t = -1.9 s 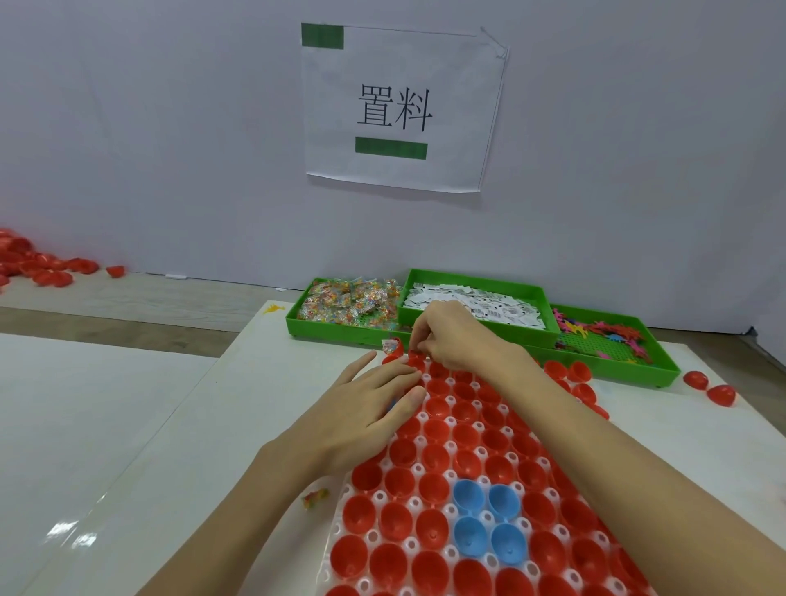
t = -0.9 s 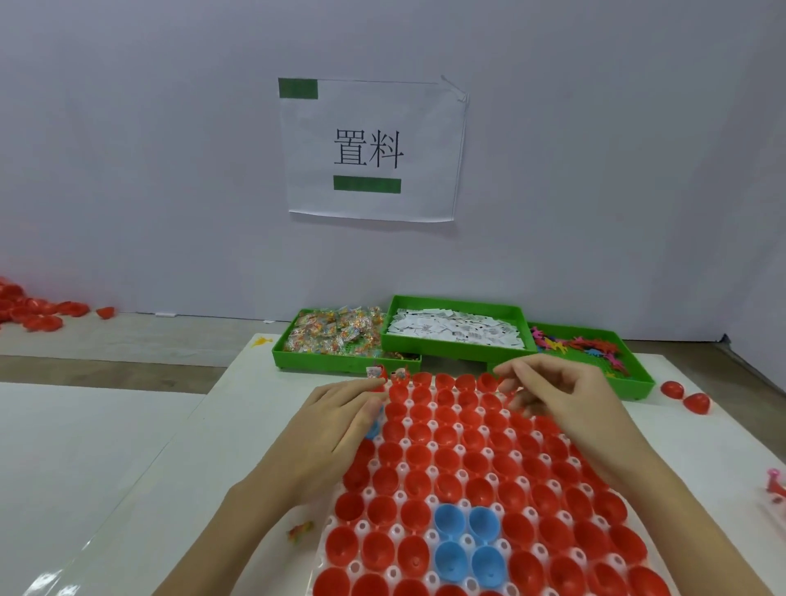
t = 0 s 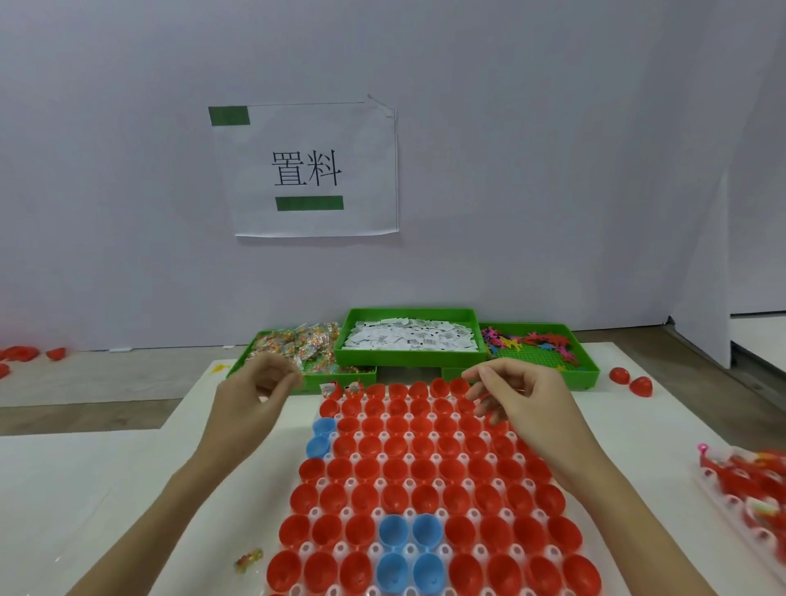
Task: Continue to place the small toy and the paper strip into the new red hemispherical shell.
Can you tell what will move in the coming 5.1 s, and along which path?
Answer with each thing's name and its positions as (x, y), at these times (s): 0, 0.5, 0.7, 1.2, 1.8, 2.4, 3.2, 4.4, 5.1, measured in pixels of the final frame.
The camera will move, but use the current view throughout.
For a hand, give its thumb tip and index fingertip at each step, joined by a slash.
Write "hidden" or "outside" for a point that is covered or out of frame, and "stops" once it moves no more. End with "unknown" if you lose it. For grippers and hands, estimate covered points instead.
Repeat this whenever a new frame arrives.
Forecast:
small clear candy packet: (291, 372) (322, 424) (313, 418) (314, 419) (316, 423) (331, 432) (377, 469) (356, 478) (348, 465)
white folded paper strip: hidden hidden hidden (432, 335) (451, 328) (419, 399) (392, 445) (362, 469) (348, 462)
left hand: (293, 379)/(294, 375) (317, 432)/(321, 424) (306, 428)/(310, 419) (308, 428)/(312, 418) (310, 430)/(312, 422) (324, 434)/(325, 412) (362, 469)/(370, 454) (347, 482)/(355, 455) (342, 474)/(343, 455)
right hand: (485, 370)/(467, 376) (456, 336)/(446, 335) (438, 336)/(441, 339) (424, 343)/(434, 338) (448, 329)/(454, 327) (398, 414)/(398, 408) (375, 464)/(380, 460) (359, 492)/(345, 426) (520, 364)/(518, 357)

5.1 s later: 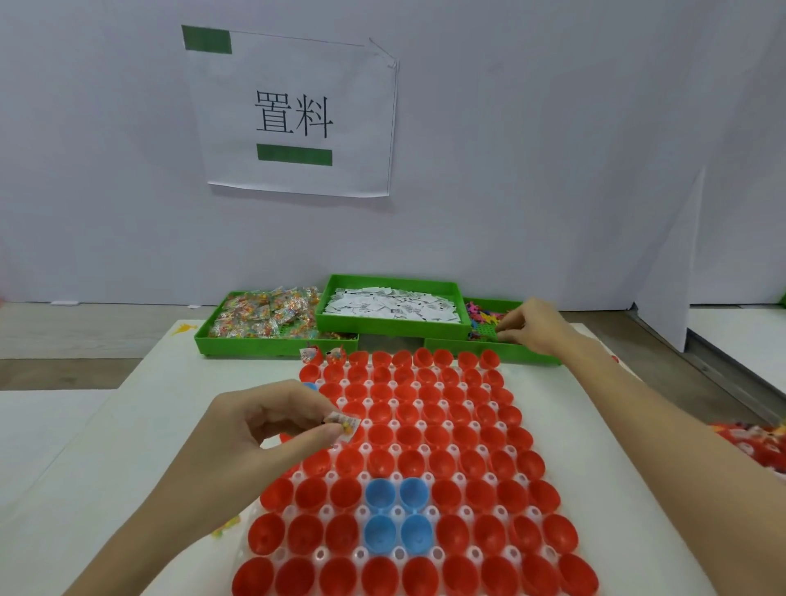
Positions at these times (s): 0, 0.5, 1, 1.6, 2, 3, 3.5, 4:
small clear candy packet: (344, 428) (341, 422) (347, 431) (343, 428) (360, 437) (391, 412) (401, 361) hidden
white folded paper strip: (344, 424) (343, 418) (346, 430) (344, 425) (362, 435) (388, 402) (397, 359) (352, 348)
small green plastic toy: hidden (499, 323) (482, 316) (502, 310) (381, 393) (382, 403) (398, 352) hidden
red hemispherical shell: (472, 377) (472, 377) (469, 350) (454, 358) stops
left hand: (337, 436)/(339, 417) (332, 433)/(332, 417) (338, 438)/(340, 423) (335, 436)/(336, 423) (352, 445)/(356, 430) (386, 410)/(380, 379) (362, 383)/(371, 386) (360, 380)/(370, 386)
right hand: (501, 338)/(499, 332) (503, 329)/(502, 327) (489, 319)/(489, 312) (506, 314)/(507, 310) (392, 402)/(380, 388) (396, 411)/(386, 395) (402, 356)/(400, 347) (355, 348)/(357, 344)

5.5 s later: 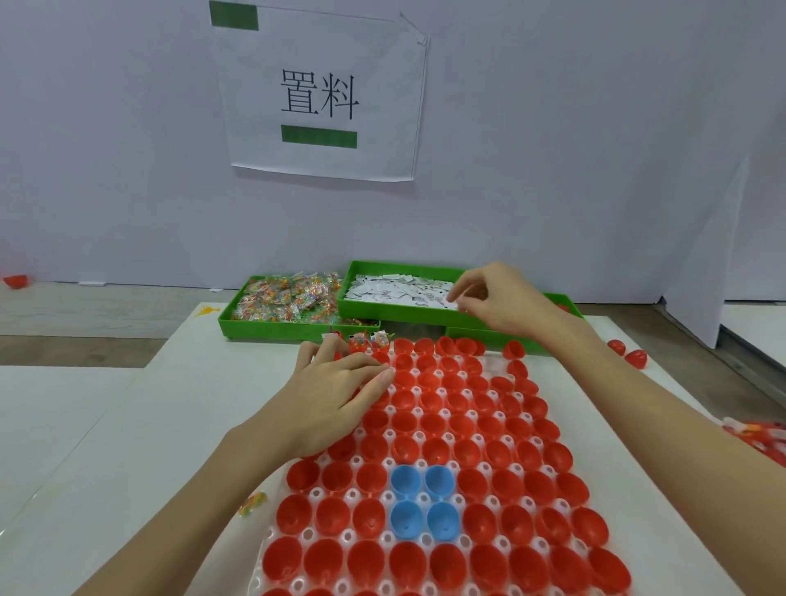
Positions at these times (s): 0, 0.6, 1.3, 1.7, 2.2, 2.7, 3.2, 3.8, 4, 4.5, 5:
red hemispherical shell: (476, 348) (482, 348) (488, 348) (495, 359) (496, 367) stops
left hand: (387, 368)/(394, 367) (387, 366)/(398, 370) (385, 363)/(396, 369) (385, 366)/(398, 369) (384, 362)/(396, 371) (382, 367)/(394, 375) (372, 347)/(383, 371) (294, 320)/(302, 308) (318, 316)/(332, 306) (326, 328)/(324, 328) (329, 328)/(326, 322)
right hand: (458, 301)/(448, 304) (487, 350)/(478, 347) (492, 345)/(486, 345) (492, 362)/(490, 363) (479, 338)/(492, 349) (409, 348)/(373, 333) (518, 337)/(485, 330) (522, 350)/(508, 346) (522, 347)/(509, 349) (525, 342)/(510, 345) (527, 342)/(510, 345)

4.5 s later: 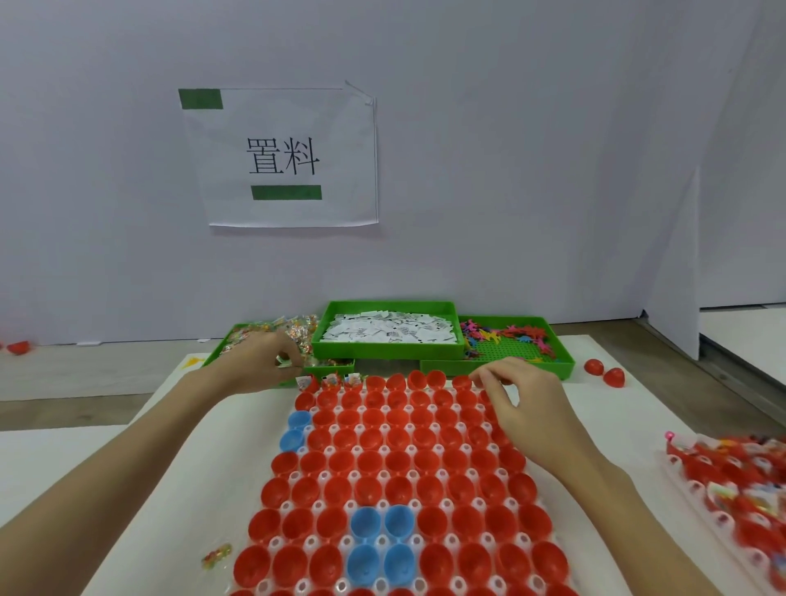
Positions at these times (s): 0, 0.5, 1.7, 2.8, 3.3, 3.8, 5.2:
small clear candy packet: hidden (297, 361) (301, 415) (350, 449) (360, 466) (335, 442) (333, 439)
white folded paper strip: hidden hidden (407, 337) (346, 439) (355, 459) (332, 438) (329, 435)
left hand: (301, 371)/(300, 371) (304, 370)/(302, 365) (293, 408)/(287, 408) (343, 459)/(344, 424) (343, 473)/(343, 447) (327, 452)/(323, 433) (324, 447)/(319, 432)
right hand: (484, 372)/(471, 376) (486, 372)/(471, 376) (395, 339)/(420, 326) (357, 445)/(353, 436) (380, 452)/(351, 446) (513, 358)/(522, 355) (453, 308)/(457, 311)

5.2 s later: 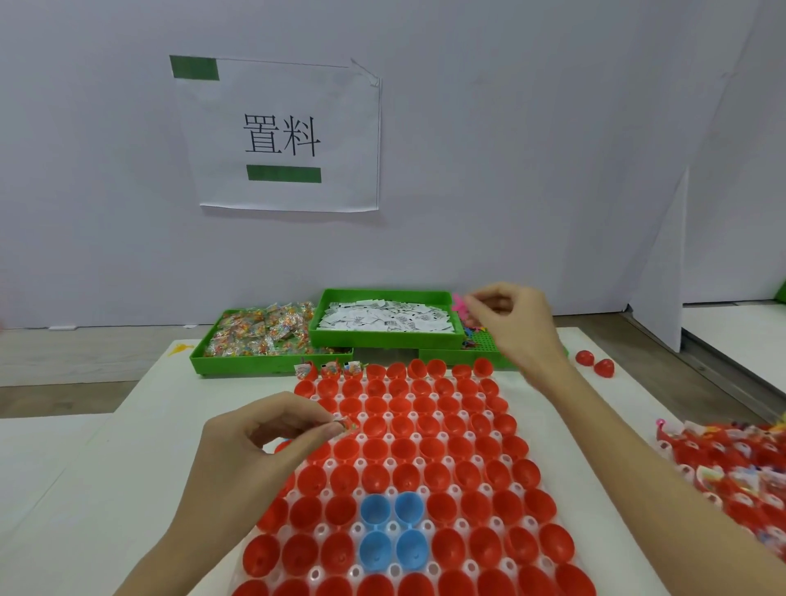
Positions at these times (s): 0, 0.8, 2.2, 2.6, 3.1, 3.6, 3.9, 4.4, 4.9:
small clear candy packet: (348, 426) (358, 445) (396, 354) hidden hidden hidden hidden hidden hidden
white folded paper strip: (345, 423) (356, 441) (397, 350) (370, 367) stops
small pink plastic toy: (461, 306) (352, 429) (400, 340) hidden hidden hidden (375, 361) stops
left hand: (338, 435)/(334, 419) (364, 450)/(350, 410) (389, 415)/(386, 399) (388, 421)/(388, 391) (388, 423)/(387, 389) (388, 424)/(387, 391) (387, 419)/(388, 390) (324, 351)/(330, 353) (241, 362)/(251, 355)
right hand: (460, 297)/(463, 301) (369, 437)/(360, 432) (399, 348)/(398, 339) (366, 364)/(370, 362) (370, 369)/(374, 363) (369, 367)/(379, 352) (375, 333)/(387, 347) (469, 346)/(453, 365) (462, 352)/(448, 372)

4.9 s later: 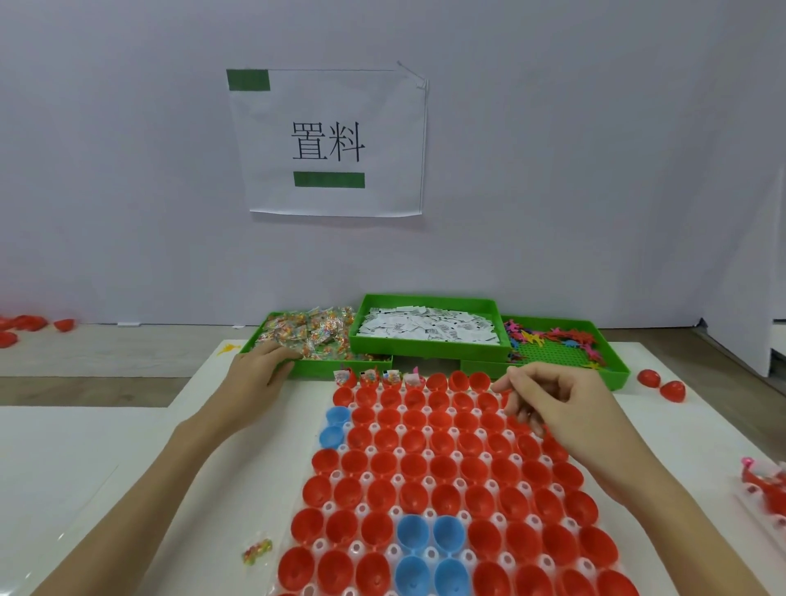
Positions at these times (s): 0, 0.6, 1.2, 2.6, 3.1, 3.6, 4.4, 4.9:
small clear candy packet: hidden hidden (305, 322) (346, 421) (397, 466) (393, 473) (372, 450) (371, 449)
white folded paper strip: hidden hidden hidden (461, 308) (400, 453) (396, 462) (375, 443) (374, 441)
left hand: (283, 365)/(292, 359) (309, 354)/(312, 352) (307, 326)/(304, 325) (348, 425)/(332, 415) (398, 475)/(400, 458) (395, 470)/(395, 447) (374, 451)/(371, 434) (373, 449)/(370, 432)
right hand: (510, 369)/(494, 389) (511, 372)/(493, 391) (511, 374)/(494, 392) (471, 298)/(471, 300) (409, 456)/(397, 444) (493, 358)/(478, 359) (516, 347)/(517, 343) (540, 337)/(533, 331)

